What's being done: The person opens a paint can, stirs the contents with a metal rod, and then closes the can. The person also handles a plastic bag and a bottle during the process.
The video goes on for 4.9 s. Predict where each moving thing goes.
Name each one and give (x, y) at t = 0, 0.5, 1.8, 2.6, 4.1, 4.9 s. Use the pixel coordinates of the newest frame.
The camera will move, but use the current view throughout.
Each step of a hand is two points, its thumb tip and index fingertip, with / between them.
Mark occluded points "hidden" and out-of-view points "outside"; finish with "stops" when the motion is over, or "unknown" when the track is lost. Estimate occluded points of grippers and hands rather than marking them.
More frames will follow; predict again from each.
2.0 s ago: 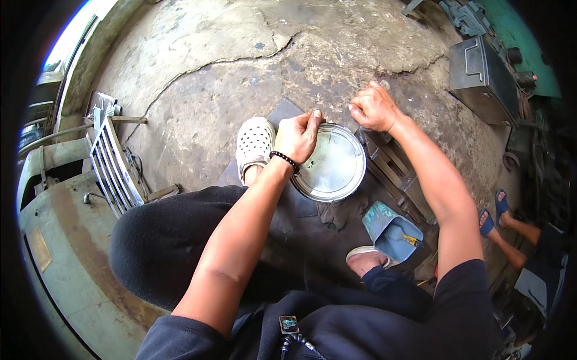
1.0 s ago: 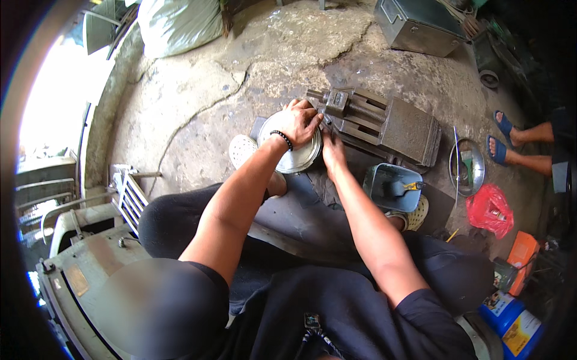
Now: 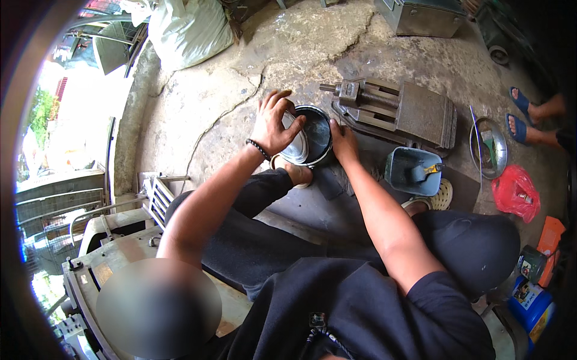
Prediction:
round metal paint can lid: (294, 138) (255, 142) (242, 160) (255, 160) stops
long thin metal rod: (478, 147) (478, 147) hidden (478, 148) (521, 144) (381, 166)
flat metal scraper blade: (332, 120) (350, 120) hidden (360, 184) (360, 184) hidden
left hand: (302, 121)/(291, 108) (231, 124)/(229, 127) (236, 182)/(238, 181) (169, 187)/(171, 185) (521, 122)/(512, 109) (383, 162)/(390, 168)
right hand: (331, 120)/(335, 128) (351, 125)/(349, 130) (350, 186)/(353, 175) (484, 175)/(487, 174) (523, 139)/(509, 136) (361, 182)/(361, 180)

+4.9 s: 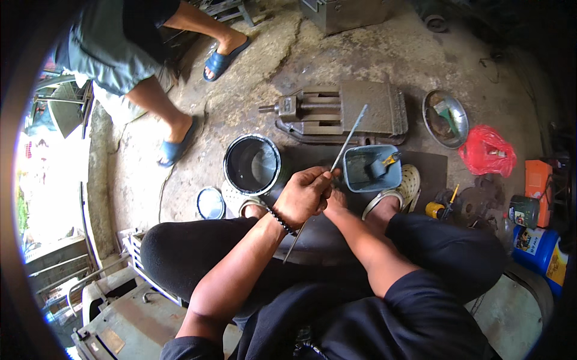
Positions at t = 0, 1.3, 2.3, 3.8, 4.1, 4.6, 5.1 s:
long thin metal rod: (328, 178) (424, 157) (424, 178) (420, 188) (423, 187) (424, 193) (441, 182)
flat metal scraper blade: hidden (445, 133) (449, 157) (447, 152) (459, 162) (453, 157) (460, 154)
left hand: (330, 174)/(340, 176) (427, 158)/(428, 162) (432, 173)/(433, 176) (430, 180)/(429, 184) (433, 180)/(431, 185) (432, 184)/(434, 188) (445, 175)/(448, 182)
right hand: (324, 192)/(325, 189) (445, 148)/(444, 138) (451, 165)/(452, 157) (447, 163)/(446, 156) (453, 168)/(456, 163) (450, 167)/(450, 161) (454, 158)/(450, 161)

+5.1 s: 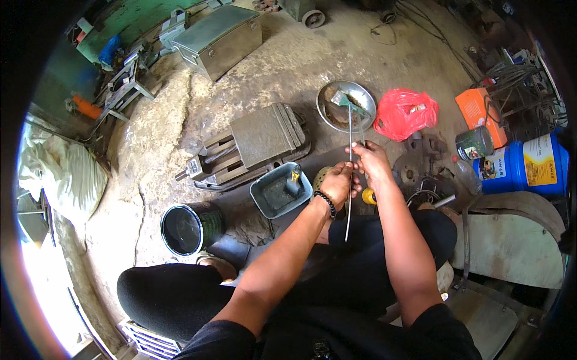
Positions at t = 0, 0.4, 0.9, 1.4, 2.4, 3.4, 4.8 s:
long thin metal rod: (351, 171) (392, 145) (396, 160) (391, 164) (395, 159) (397, 160) (400, 152)
flat metal scraper blade: (362, 135) (374, 120) (391, 156) (377, 161) (393, 151) (396, 152) (401, 143)
left hand: (351, 163)/(358, 168) (334, 124)/(318, 104) (349, 151)/(352, 143) (346, 164)/(350, 153) (349, 152)/(353, 139) (342, 130)/(346, 129) (332, 111)/(326, 125)
right hand: (353, 143)/(353, 147) (377, 136)/(380, 138) (394, 168)/(396, 165) (396, 171)/(395, 161) (400, 166)/(399, 172) (400, 167)/(400, 168) (399, 157)/(400, 158)

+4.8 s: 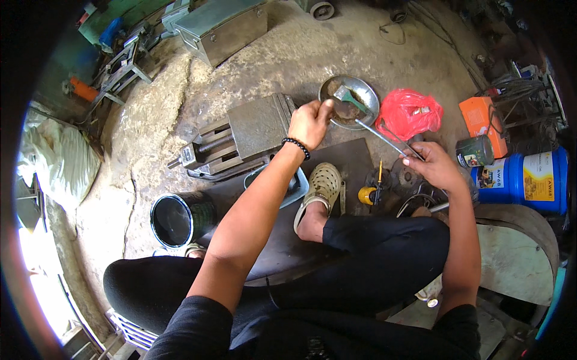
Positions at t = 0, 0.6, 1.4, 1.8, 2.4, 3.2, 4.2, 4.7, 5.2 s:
long thin metal rod: (404, 156) (362, 150) (350, 153) (357, 165) (352, 166) (352, 171) (351, 170) (352, 166) (355, 167)
flat metal scraper blade: (406, 147) (397, 146) (386, 146) (382, 119) (368, 152) (372, 144) (377, 135) (365, 152) (366, 150)
left hand: (337, 106)/(329, 120) (365, 144)/(371, 142) (350, 153)/(354, 157) (355, 167)/(358, 169) (351, 167)/(357, 174) (349, 171)/(354, 177) (354, 170)/(352, 185) (356, 168)/(356, 182) (357, 170)/(357, 184)
right hand: (403, 161)/(404, 161) (388, 114)/(390, 112) (384, 152)/(383, 142) (384, 132)/(383, 124) (372, 168)/(372, 157) (376, 158)/(375, 149) (378, 142)/(377, 134) (370, 167)/(369, 155) (374, 165)/(373, 155)

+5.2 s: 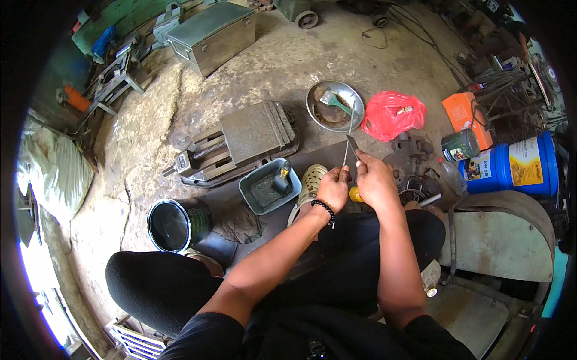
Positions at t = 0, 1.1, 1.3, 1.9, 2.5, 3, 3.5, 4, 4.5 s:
long thin metal rod: (344, 164) (341, 168) (342, 171) (346, 180) (358, 187) (350, 173) (356, 176) stops
flat metal scraper blade: (353, 147) (360, 131) (366, 128) (369, 134) (371, 140) (366, 150) (383, 141) (372, 132) (370, 144)
left hand: (346, 167)/(347, 180) (340, 167)/(350, 183) (341, 171)/(351, 186) (345, 178)/(356, 193) (356, 179)/(369, 192) (347, 170)/(358, 183) (353, 174)/(363, 189) stops
right hand: (362, 159)/(361, 151) (364, 139)/(363, 132) (368, 135)/(366, 128) (372, 144)/(371, 139) (375, 148)/(373, 142) (372, 163)/(370, 156) (386, 149)/(384, 143) (377, 141)/(375, 137) (375, 153)/(373, 147)

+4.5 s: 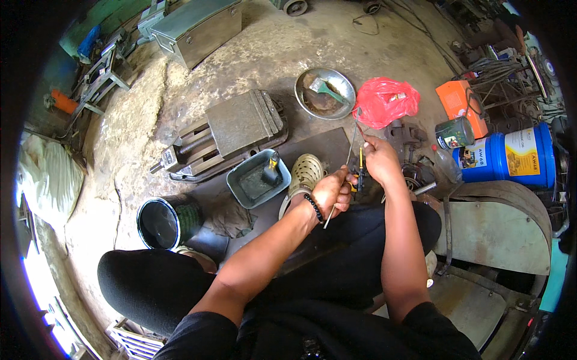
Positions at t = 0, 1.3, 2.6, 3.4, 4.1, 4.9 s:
long thin metal rod: (346, 167) (362, 175) (365, 170) stops
left hand: (344, 166)/(353, 181) (357, 136)/(353, 133) (333, 110)/(327, 115) (323, 99)/(327, 110) (324, 104)/(331, 111) (334, 124)/(327, 123)
right hand: (368, 142)/(365, 135) (359, 154)/(353, 160) (356, 156)/(355, 159) (356, 157)/(354, 159) (357, 160)/(355, 162) (358, 155)/(356, 157)

